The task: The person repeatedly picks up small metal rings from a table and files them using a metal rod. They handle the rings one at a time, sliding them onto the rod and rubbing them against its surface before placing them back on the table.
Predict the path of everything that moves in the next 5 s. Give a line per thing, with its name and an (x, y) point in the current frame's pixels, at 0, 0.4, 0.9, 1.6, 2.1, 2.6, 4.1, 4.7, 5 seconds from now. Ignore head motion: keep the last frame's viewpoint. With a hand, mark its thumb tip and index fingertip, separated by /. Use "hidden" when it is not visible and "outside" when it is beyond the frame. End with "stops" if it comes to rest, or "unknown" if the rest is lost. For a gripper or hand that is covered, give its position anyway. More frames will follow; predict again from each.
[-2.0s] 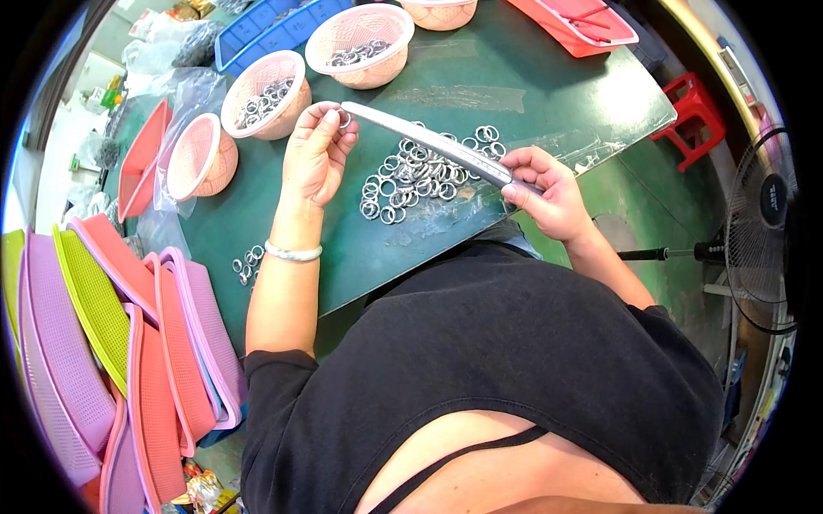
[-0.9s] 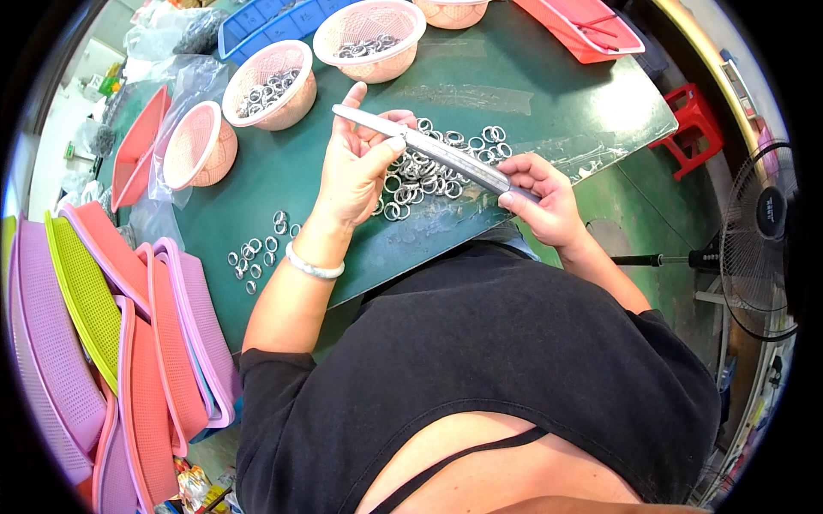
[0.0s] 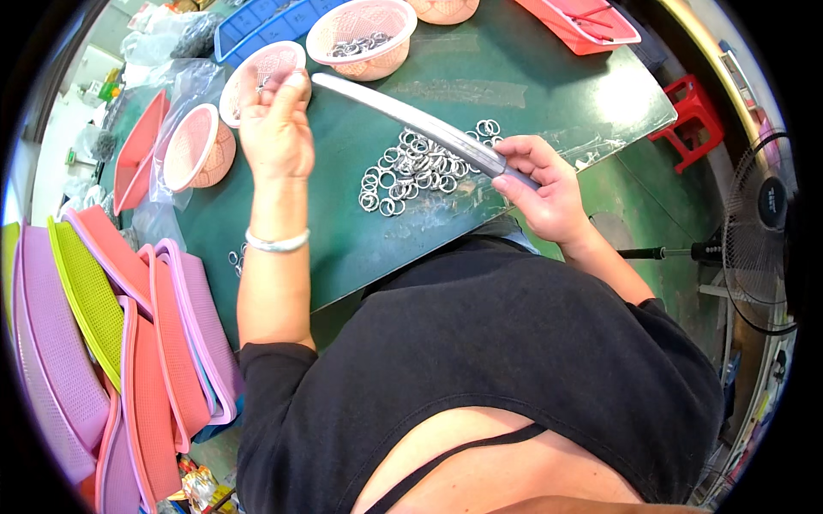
tapered metal ring-sizing rod: (433, 128) (451, 117) (445, 133) (426, 149) (423, 151) (435, 141) (430, 156) stops
small silver ring: (370, 182) (370, 182) (354, 138) (355, 125) (378, 136) (246, 90) hidden hidden hidden
small silver ring: hidden hidden hidden hidden hidden (375, 177) (325, 131) (334, 125) (338, 123)
left hand: (300, 81)/(264, 62) (321, 118)/(308, 108) (355, 146)/(354, 134) (354, 131)/(349, 99) (375, 144)/(365, 104) (256, 93)/(240, 79) (325, 131)/(324, 118) (331, 131)/(330, 115) (342, 133)/(329, 106)
right hand: (501, 181)/(496, 151) (512, 173)/(509, 146) (509, 183)/(503, 156) (494, 193)/(488, 165) (494, 195)/(488, 165) (502, 192)/(495, 162) (502, 200)/(497, 172) (497, 198)/(492, 170) (495, 197)/(490, 170)

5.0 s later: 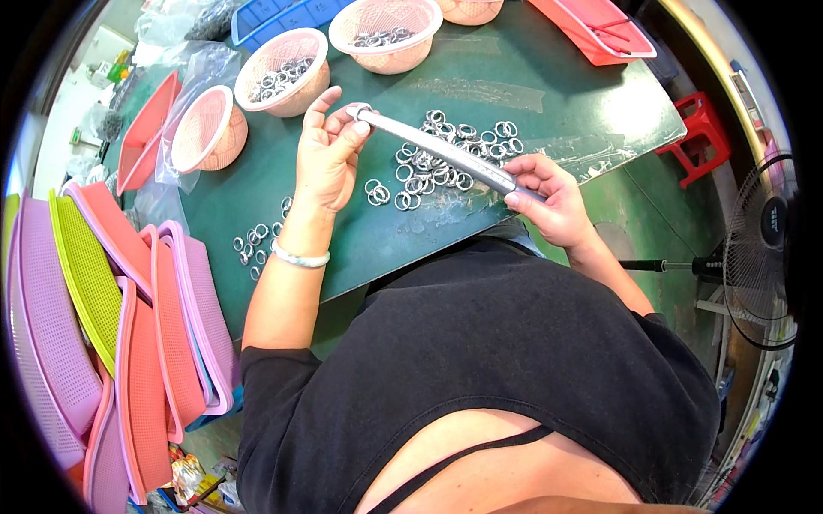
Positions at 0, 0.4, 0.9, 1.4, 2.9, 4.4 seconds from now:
tapered metal ring-sizing rod: (449, 152) (444, 153) (439, 153) (433, 147) (452, 117) (444, 131)
small silver ring: (361, 112) (382, 125) (404, 139) (411, 138) (369, 83) (390, 95)
left hand: (362, 123)/(350, 95) (370, 124)/(363, 99) (403, 140)/(350, 97) (415, 145)/(357, 93) (348, 82)/(357, 77) (381, 109)/(391, 92)
right hand: (511, 198)/(507, 171) (507, 198)/(504, 169) (503, 197)/(499, 168) (499, 195)/(495, 164) (511, 173)/(505, 149) (504, 183)/(497, 157)

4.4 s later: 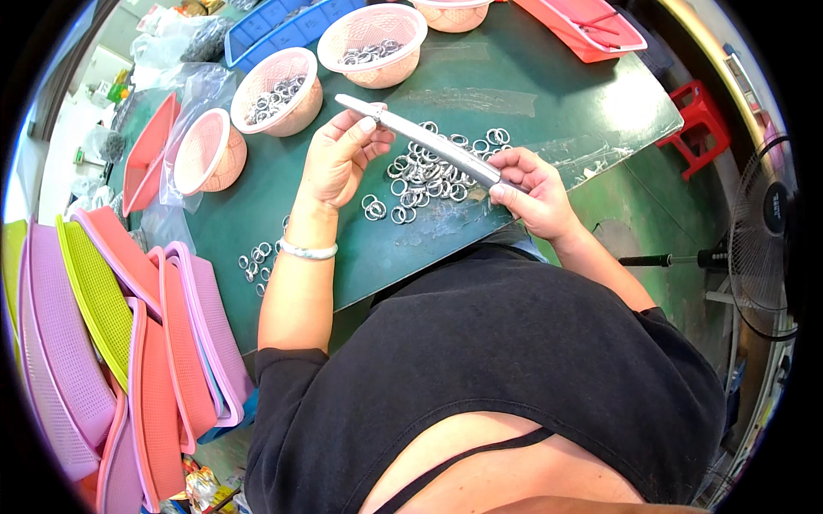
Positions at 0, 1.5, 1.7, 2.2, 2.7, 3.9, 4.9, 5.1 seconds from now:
tapered metal ring-sizing rod: (436, 143) (438, 137) (438, 137) (435, 145) (435, 146) (435, 144) (427, 157) (428, 156)
small silver ring: (395, 171) (395, 171) (396, 170) (345, 123) (322, 114) (329, 115) (382, 140) (384, 139)
left hand: (372, 126)/(381, 107) (353, 131)/(345, 116) (389, 174)/(384, 161) (344, 125)/(343, 127) (309, 116)/(324, 113) (323, 118)/(334, 113) (376, 144)/(373, 105) (386, 148)/(380, 103)

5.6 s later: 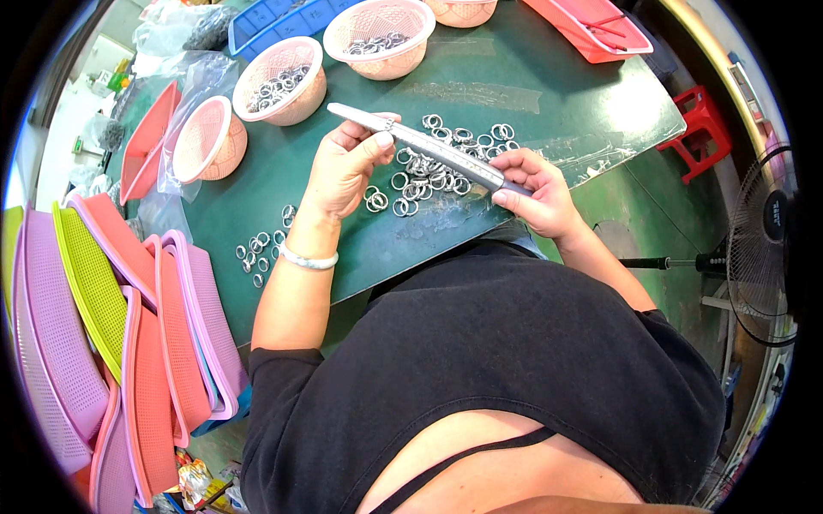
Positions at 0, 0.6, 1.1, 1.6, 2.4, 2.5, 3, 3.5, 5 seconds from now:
tapered metal ring-sizing rod: (432, 146) (436, 145) (437, 143) (440, 139) hidden hidden hidden hidden (413, 164)
small silver ring: (388, 126) (340, 105) (311, 108) (321, 121) (268, 60) (247, 76) hidden hidden hidden
small silver ring: hidden hidden (377, 199) (377, 199) (377, 199) (377, 199) (377, 199) (378, 200) (305, 139)
left hand: (386, 139)/(393, 115) (337, 115)/(334, 103) (309, 110)/(316, 105) (319, 116)/(325, 105) (253, 73)/(256, 63) (231, 82)/(228, 71) (311, 118)/(315, 105) (369, 221)/(378, 187) (295, 141)/(309, 138)
right hand: (499, 196)/(494, 165) (501, 194)/(496, 161) (505, 195)/(498, 164) (508, 193)/(501, 162) (757, 261)/(735, 192) unknown

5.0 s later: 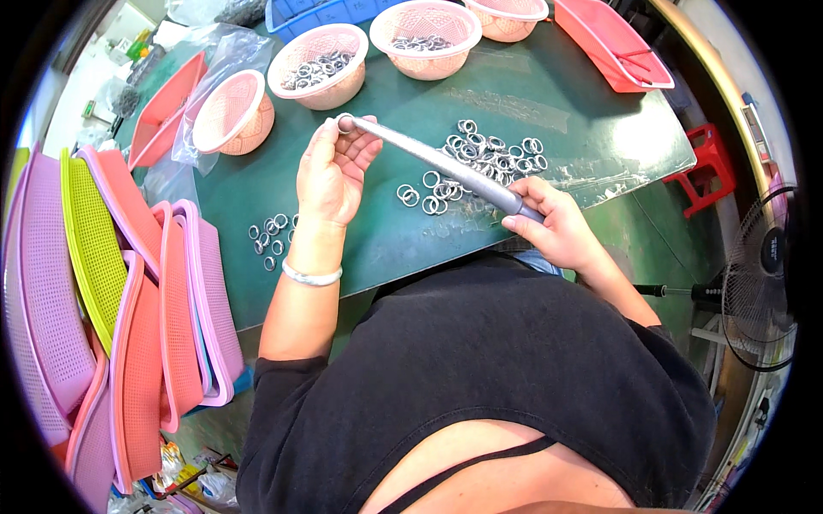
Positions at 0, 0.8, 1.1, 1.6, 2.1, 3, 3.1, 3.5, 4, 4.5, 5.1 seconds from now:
tapered metal ring-sizing rod: (447, 164) (440, 160) (439, 165) (465, 149) (486, 126) (470, 143) (468, 143) (462, 147) (458, 155) (454, 162) (465, 149)
small silver ring: (346, 123) (426, 153) (426, 158) (355, 82) hidden hidden hidden hidden hidden hidden hidden
small silver ring: hidden hidden hidden (440, 155) (440, 155) (382, 80) (380, 80) (414, 103) (430, 133) (426, 140) (301, 48)
left hand: (334, 124)/(349, 124) (418, 161)/(431, 141) (421, 168)/(433, 145) (361, 86)/(368, 76) (423, 97)/(426, 85) (366, 81)/(372, 77) (367, 83)/(370, 76) (410, 116)/(400, 78) (422, 137)/(427, 127) (424, 151)/(428, 133) (308, 49)/(299, 42)
right hand: (509, 222)/(509, 200) (503, 207)/(508, 180) (505, 206)/(509, 178) (510, 199)/(515, 175) (529, 188)/(525, 169) (515, 193)/(515, 176) (514, 193)/(515, 177) (511, 195)/(514, 177) (507, 201)/(517, 177) (509, 206)/(518, 182) (513, 199)/(522, 176)

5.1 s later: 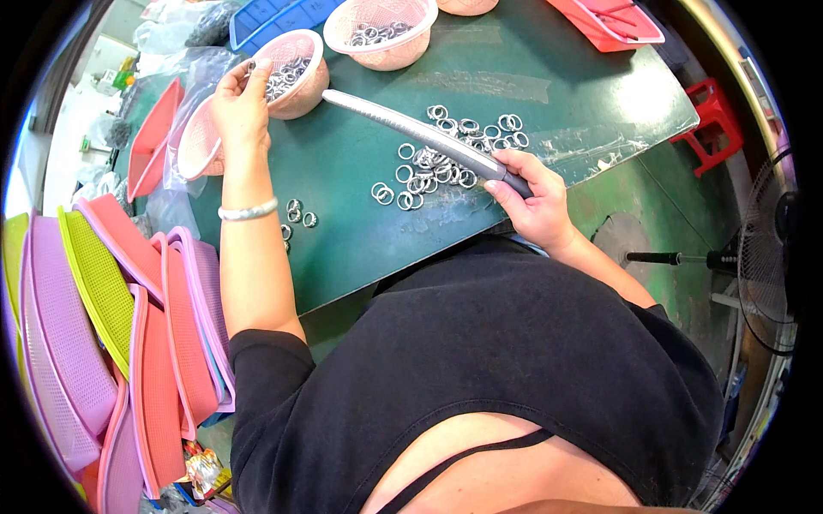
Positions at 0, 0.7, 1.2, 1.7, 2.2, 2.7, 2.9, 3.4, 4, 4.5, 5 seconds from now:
tapered metal ring-sizing rod: (433, 137) (438, 134) (431, 140) (427, 148) (424, 151) (434, 134) (437, 133) (430, 140) (427, 149) (440, 130) (453, 112)
small silver ring: hidden (380, 129) (331, 105) (388, 131) (385, 138) hidden hidden hidden hidden hidden hidden
small silver ring: (406, 152) (406, 152) (406, 152) (406, 152) (406, 152) (406, 152) (402, 150) (332, 101) (410, 143) (412, 139) (304, 18)
left hand: (262, 66)/(254, 60) (377, 126)/(376, 121) (319, 103)/(332, 92) (394, 138)/(396, 121) (379, 146)/(384, 125) (313, 96)/(296, 79) (399, 161)/(403, 138) (326, 107)/(335, 98) (405, 148)/(408, 132) (405, 147)/(409, 131) (304, 25)/(303, 21)

